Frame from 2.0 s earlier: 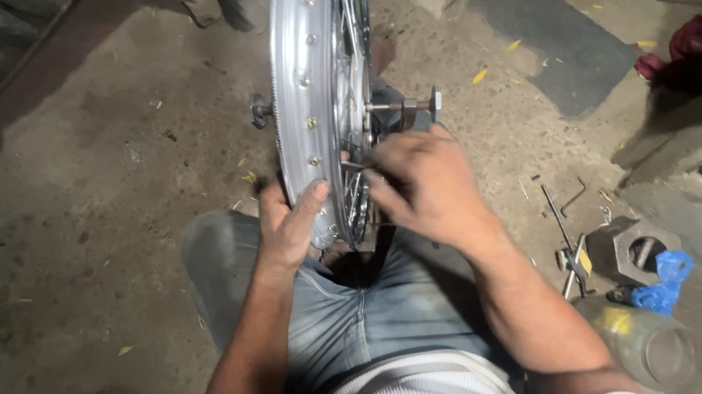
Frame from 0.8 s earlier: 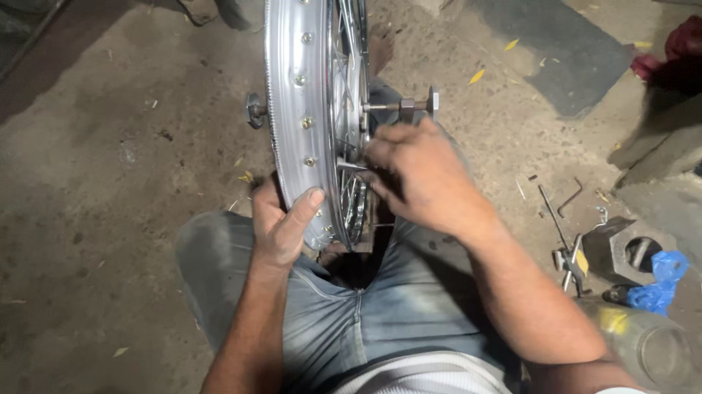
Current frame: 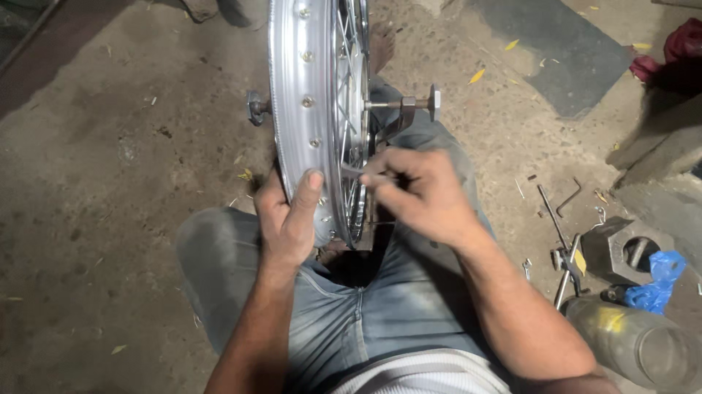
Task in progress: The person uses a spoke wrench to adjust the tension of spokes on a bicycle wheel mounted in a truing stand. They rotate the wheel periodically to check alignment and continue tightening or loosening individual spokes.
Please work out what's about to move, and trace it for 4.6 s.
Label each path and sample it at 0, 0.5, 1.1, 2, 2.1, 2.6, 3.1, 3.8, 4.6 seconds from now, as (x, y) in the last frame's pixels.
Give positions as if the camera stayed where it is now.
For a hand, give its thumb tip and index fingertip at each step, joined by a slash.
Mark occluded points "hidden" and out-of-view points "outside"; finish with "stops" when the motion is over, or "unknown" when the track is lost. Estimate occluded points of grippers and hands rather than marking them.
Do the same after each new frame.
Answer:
small metal spoke wrench: (364, 175) (345, 113) (362, 192) (349, 201) (352, 198) (371, 186) (377, 174) (358, 219) (357, 165)
left hand: (312, 176)/(317, 157) (312, 190)/(326, 167) (311, 185)/(312, 167) (305, 179)/(304, 157) (308, 174)/(300, 154) (320, 181)/(328, 171) (323, 188)/(335, 176) (315, 182)/(316, 157) (315, 186)/(316, 168)
right hand: (361, 179)/(362, 181) (336, 123)/(340, 126) (357, 191)/(363, 195) (352, 209)/(367, 226) (350, 210)/(363, 228) (379, 194)/(372, 187) (374, 162)/(386, 163) (368, 228)/(385, 231) (367, 167)/(363, 157)

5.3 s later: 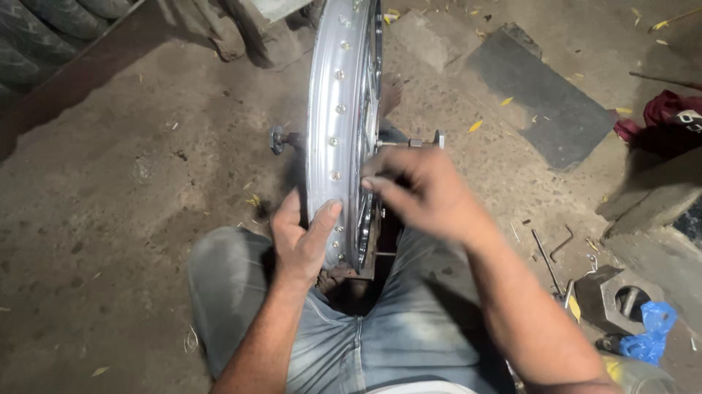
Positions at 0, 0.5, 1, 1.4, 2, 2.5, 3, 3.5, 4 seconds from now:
silver spoked wheel: (343, 135) (341, 137) (341, 138) (343, 136) (345, 140) (344, 136) (366, 131) (365, 116) (348, 128)
small metal spoke wrench: (367, 181) (384, 178) (381, 203) (373, 219) (377, 188) (368, 195) (392, 198) hidden hidden
left hand: (336, 204)/(335, 189) (334, 207)/(334, 188) (332, 207)/(333, 182) (332, 203)/(335, 192) (333, 204)/(335, 192) (336, 199)/(327, 171) (354, 201)/(355, 184) (353, 201)/(354, 178) (343, 185)/(334, 168)
right hand: (363, 184)/(362, 173) (388, 185)/(390, 179) (383, 209)/(386, 201) (355, 231)/(362, 225) (367, 200)/(368, 193) (372, 203)/(373, 198) (390, 203)/(393, 188) (392, 207)/(385, 183) (375, 206)/(369, 194)

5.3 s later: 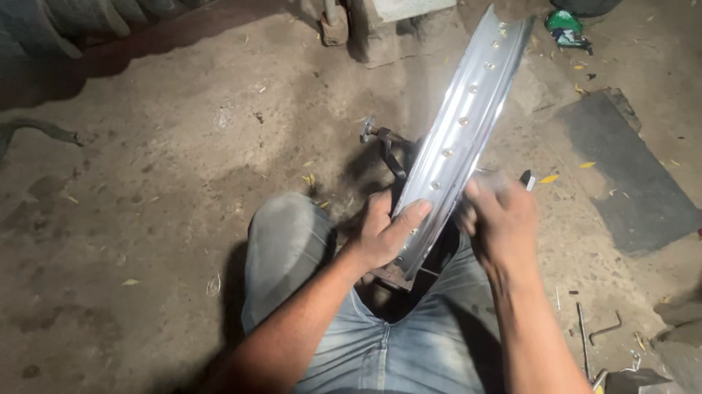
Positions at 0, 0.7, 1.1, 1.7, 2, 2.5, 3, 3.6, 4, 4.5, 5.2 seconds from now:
silver spoked wheel: (463, 142) (468, 133) (462, 144) (461, 144) (463, 146) (457, 152) (441, 157) (439, 160) (437, 158) (439, 149) (438, 149)
small metal spoke wrench: (483, 184) (473, 212) (483, 207) (448, 238) (450, 235) (453, 230) (455, 223) (458, 214) (474, 185) (459, 196) (460, 205)
left hand: (425, 205)/(437, 198) (431, 201)/(421, 172) (427, 212)/(437, 212) (420, 213)/(430, 201) (423, 218)/(440, 208) (424, 216)/(430, 207) (408, 216)/(412, 203) (413, 214)/(418, 204) (410, 218)/(417, 199) (405, 215)/(410, 198) (403, 212)/(404, 199)
right hand: (470, 187)/(471, 202) (476, 221)/(469, 219) (475, 205)/(473, 208) (447, 243)/(451, 254) (463, 175)/(455, 175) (453, 240)/(452, 235) (438, 228)/(443, 216) (462, 223)/(465, 214) (478, 205)/(490, 187) (459, 209)/(465, 198) (458, 217)/(463, 202)

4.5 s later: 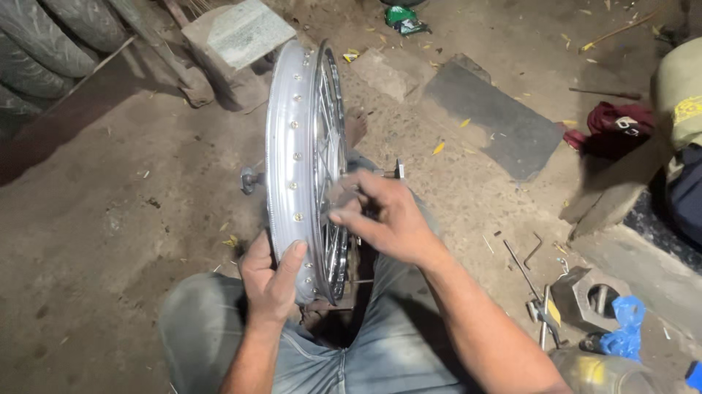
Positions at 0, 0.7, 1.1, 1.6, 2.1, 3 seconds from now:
silver spoked wheel: (306, 173) (306, 172) (310, 174) (309, 174) (308, 173) (313, 186)
small metal spoke wrench: (338, 208) (339, 217) (337, 224) (340, 234) stops
left hand: (300, 245)/(301, 226) (298, 242)/(295, 230) (300, 247)/(284, 209) (302, 242)/(307, 229) (305, 242)/(307, 233) (307, 243)/(302, 216)
right hand: (342, 219)/(345, 207) (342, 228)/(340, 212) (339, 236)/(340, 228) (335, 238)/(338, 226) (327, 261)/(330, 250) (341, 242)/(349, 236)

